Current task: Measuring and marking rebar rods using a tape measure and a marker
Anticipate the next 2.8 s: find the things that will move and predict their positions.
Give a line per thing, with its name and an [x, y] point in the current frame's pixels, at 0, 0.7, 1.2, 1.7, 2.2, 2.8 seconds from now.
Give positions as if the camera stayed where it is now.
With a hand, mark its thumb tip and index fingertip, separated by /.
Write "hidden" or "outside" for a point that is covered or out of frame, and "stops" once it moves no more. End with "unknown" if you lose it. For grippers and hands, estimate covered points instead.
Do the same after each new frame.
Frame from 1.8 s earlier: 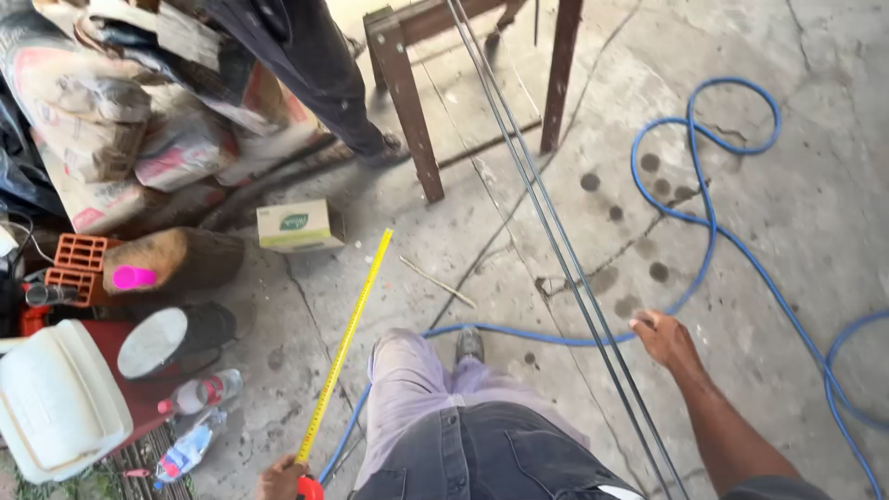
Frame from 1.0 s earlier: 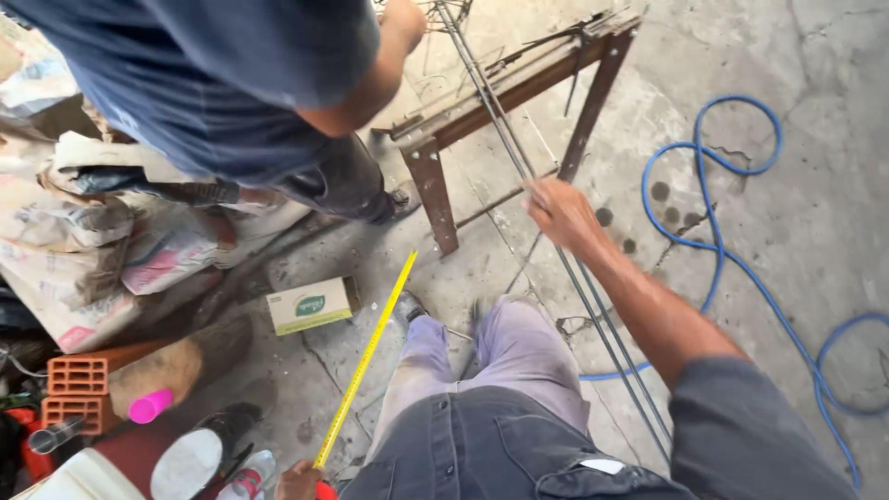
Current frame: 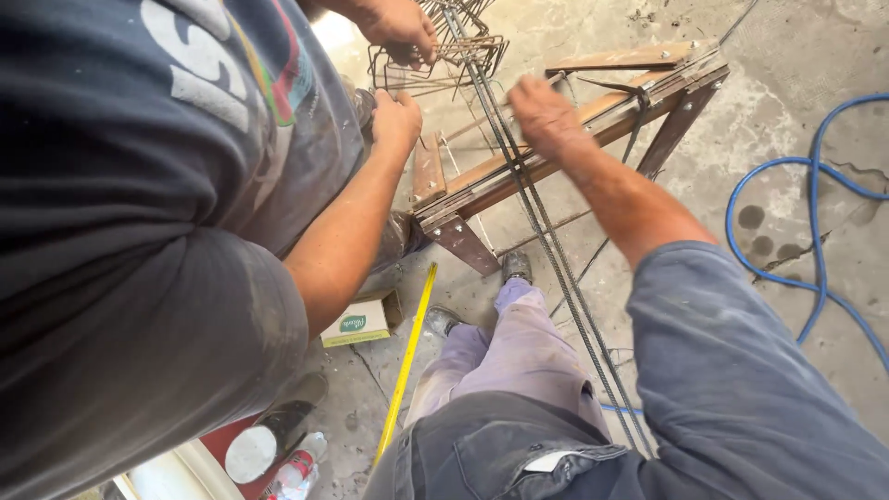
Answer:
long steel rebar rod: [558, 250] [551, 241] [560, 245] [573, 244] [614, 265] [614, 265]
left hand: [360, 120]/[380, 105] [367, 148]/[391, 137] [374, 149]/[400, 141] [447, 135]/[445, 140] [454, 105]/[460, 118] [453, 127]/[466, 126]
right hand: [528, 109]/[513, 105] [502, 133]/[508, 132] [509, 128]/[512, 130] [516, 121]/[522, 128] [575, 114]/[532, 105] [497, 102]/[469, 103]

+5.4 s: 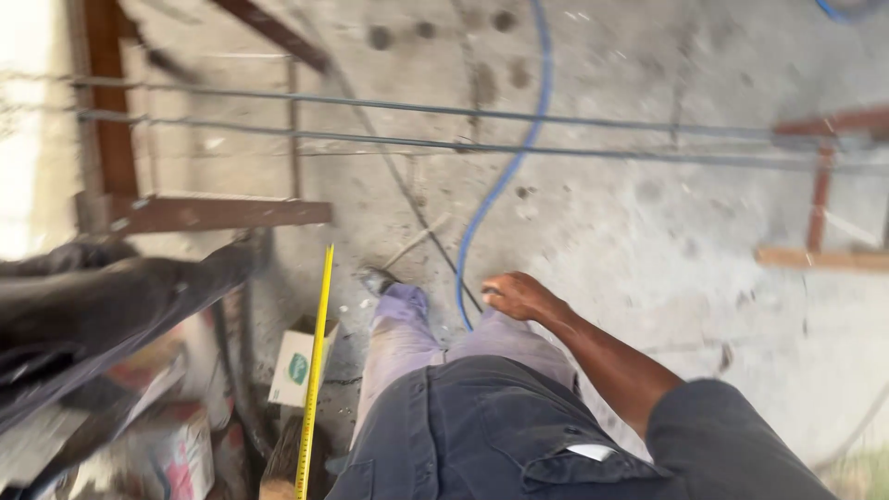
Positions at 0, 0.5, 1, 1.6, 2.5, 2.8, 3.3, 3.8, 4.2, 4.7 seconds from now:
red tape measure with yellow blade: hidden hidden [566, 277] [865, 336] outside outside outside outside outside outside
small blue chalk marker: [486, 290] [552, 316] hidden hidden hidden outside outside outside outside outside
right hand: [488, 296]/[482, 293] [552, 328]/[541, 320] [620, 342]/[606, 336] [708, 279]/[692, 268] outside/[881, 338] outside outside outside outside outside

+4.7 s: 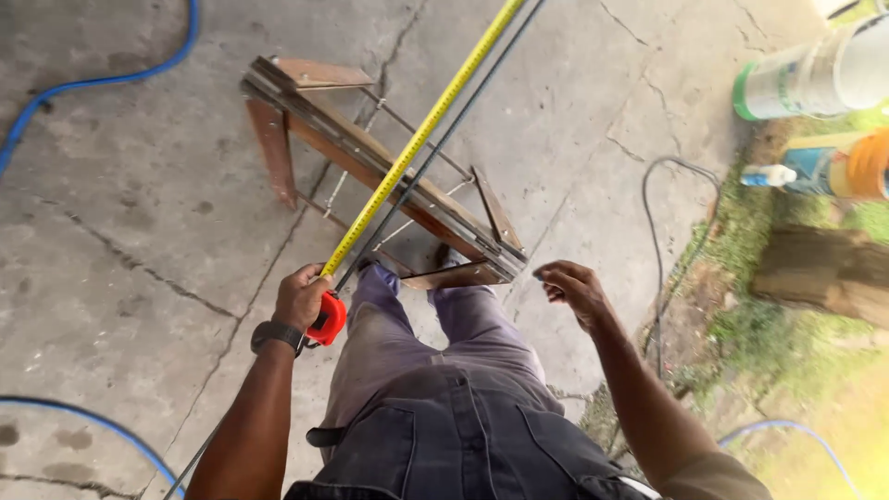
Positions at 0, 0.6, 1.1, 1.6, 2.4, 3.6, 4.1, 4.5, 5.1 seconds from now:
red tape measure with yellow blade: [408, 153] [411, 144] [413, 146] [407, 157] [407, 158] [401, 163] [395, 173] [397, 171] [383, 164]
small blue chalk marker: [538, 274] [540, 214] [547, 203] [533, 127] [472, 76] [462, 82] [409, 163] [412, 160] [346, 253]
right hand: [543, 272]/[539, 271] [543, 212]/[539, 213] [550, 201]/[545, 202] [534, 125]/[533, 121] [476, 73]/[479, 71] [463, 81]/[463, 80] [410, 160]/[407, 158] [410, 157]/[411, 158] [349, 250]/[348, 246]

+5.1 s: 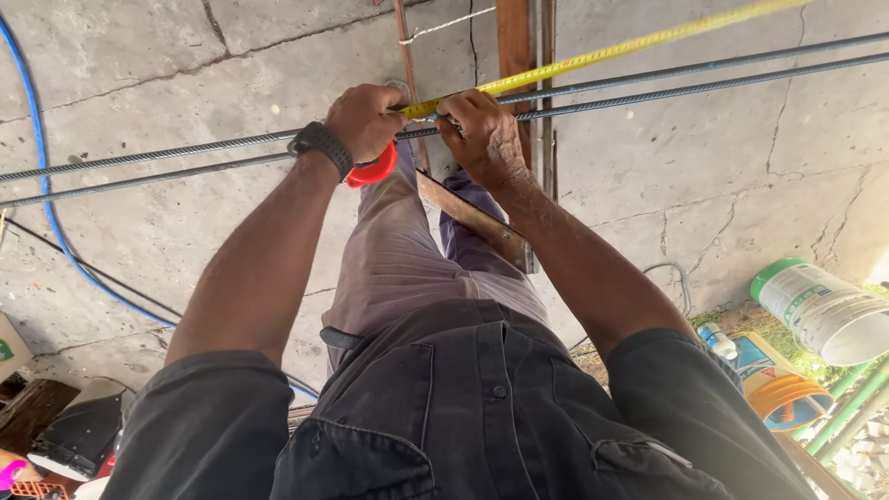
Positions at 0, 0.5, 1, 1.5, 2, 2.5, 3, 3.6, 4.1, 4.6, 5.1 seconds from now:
red tape measure with yellow blade: [556, 68] [507, 66] [487, 80] [320, 113] [254, 111] [224, 130] [218, 131] [200, 138] [197, 139] [188, 139] [182, 142]
small blue chalk marker: [436, 118] [436, 111] [488, 112] [453, 279] [380, 315] [297, 284] [287, 259] [299, 161] [306, 134] [322, 135] [190, 156]
left hand: [402, 115]/[412, 115] [401, 107]/[413, 106] [390, 106]/[394, 115] [127, 175]/[142, 170] [87, 161]/[99, 160] [8, 175]/[27, 171] [15, 180]/[35, 171] [6, 181]/[25, 179] stops
right hand: [442, 119]/[445, 114] [437, 110]/[437, 101] [497, 124]/[492, 116] [454, 280]/[457, 280] [379, 318]/[381, 317] [289, 282]/[301, 276] [282, 256]/[293, 253] [297, 164]/[304, 160] [311, 139]/[311, 140] [329, 137]/[322, 132] [192, 153]/[192, 156]

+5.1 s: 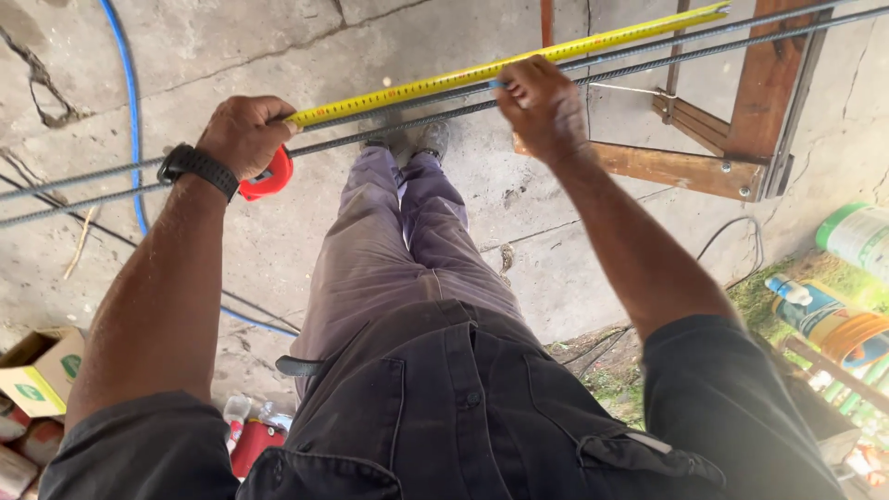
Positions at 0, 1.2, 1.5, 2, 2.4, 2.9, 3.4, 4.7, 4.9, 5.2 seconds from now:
red tape measure with yellow blade: [472, 75] [462, 77] [457, 79] [454, 74] [447, 65] [449, 61] [327, 85] [151, 160] stops
small blue chalk marker: [497, 85] [347, 125] [336, 130] [339, 126] [324, 125] [337, 122] [405, 202] [281, 308] [236, 314] [221, 313]
left hand: [293, 126]/[300, 127] [293, 121]/[304, 120] [291, 123]/[303, 121] [292, 120]/[301, 122] [290, 118]/[300, 121] [287, 114]/[299, 114] [140, 146]/[158, 143] outside outside outside
right hand: [500, 81]/[502, 83] [348, 131]/[352, 123] [336, 135]/[336, 130] [340, 132]/[346, 125] [332, 128]/[328, 126] [338, 125]/[341, 124] [406, 207]/[414, 205] [277, 309]/[289, 305] [229, 315]/[242, 310] [214, 318]/[233, 311]

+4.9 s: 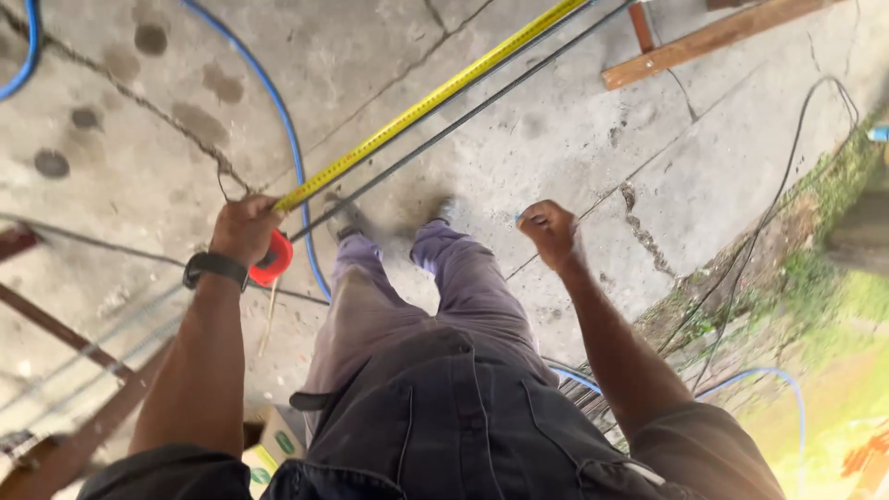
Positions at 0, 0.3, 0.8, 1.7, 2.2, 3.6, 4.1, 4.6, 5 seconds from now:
red tape measure with yellow blade: [414, 112] [408, 119] [413, 120] [411, 119] [407, 121] [383, 141] [404, 118] [373, 129] [378, 126]
small blue chalk marker: [520, 218] [508, 220] [484, 143] [496, 72] [497, 71] [405, 136] [356, 159] [297, 200] [308, 202]
right hand: [515, 220]/[521, 214] [508, 223]/[515, 218] [484, 143]/[490, 141] [498, 71]/[502, 69] [498, 69]/[502, 66] [410, 132]/[409, 135] [356, 156]/[359, 158] [300, 203]/[303, 200] [312, 204]/[311, 202]

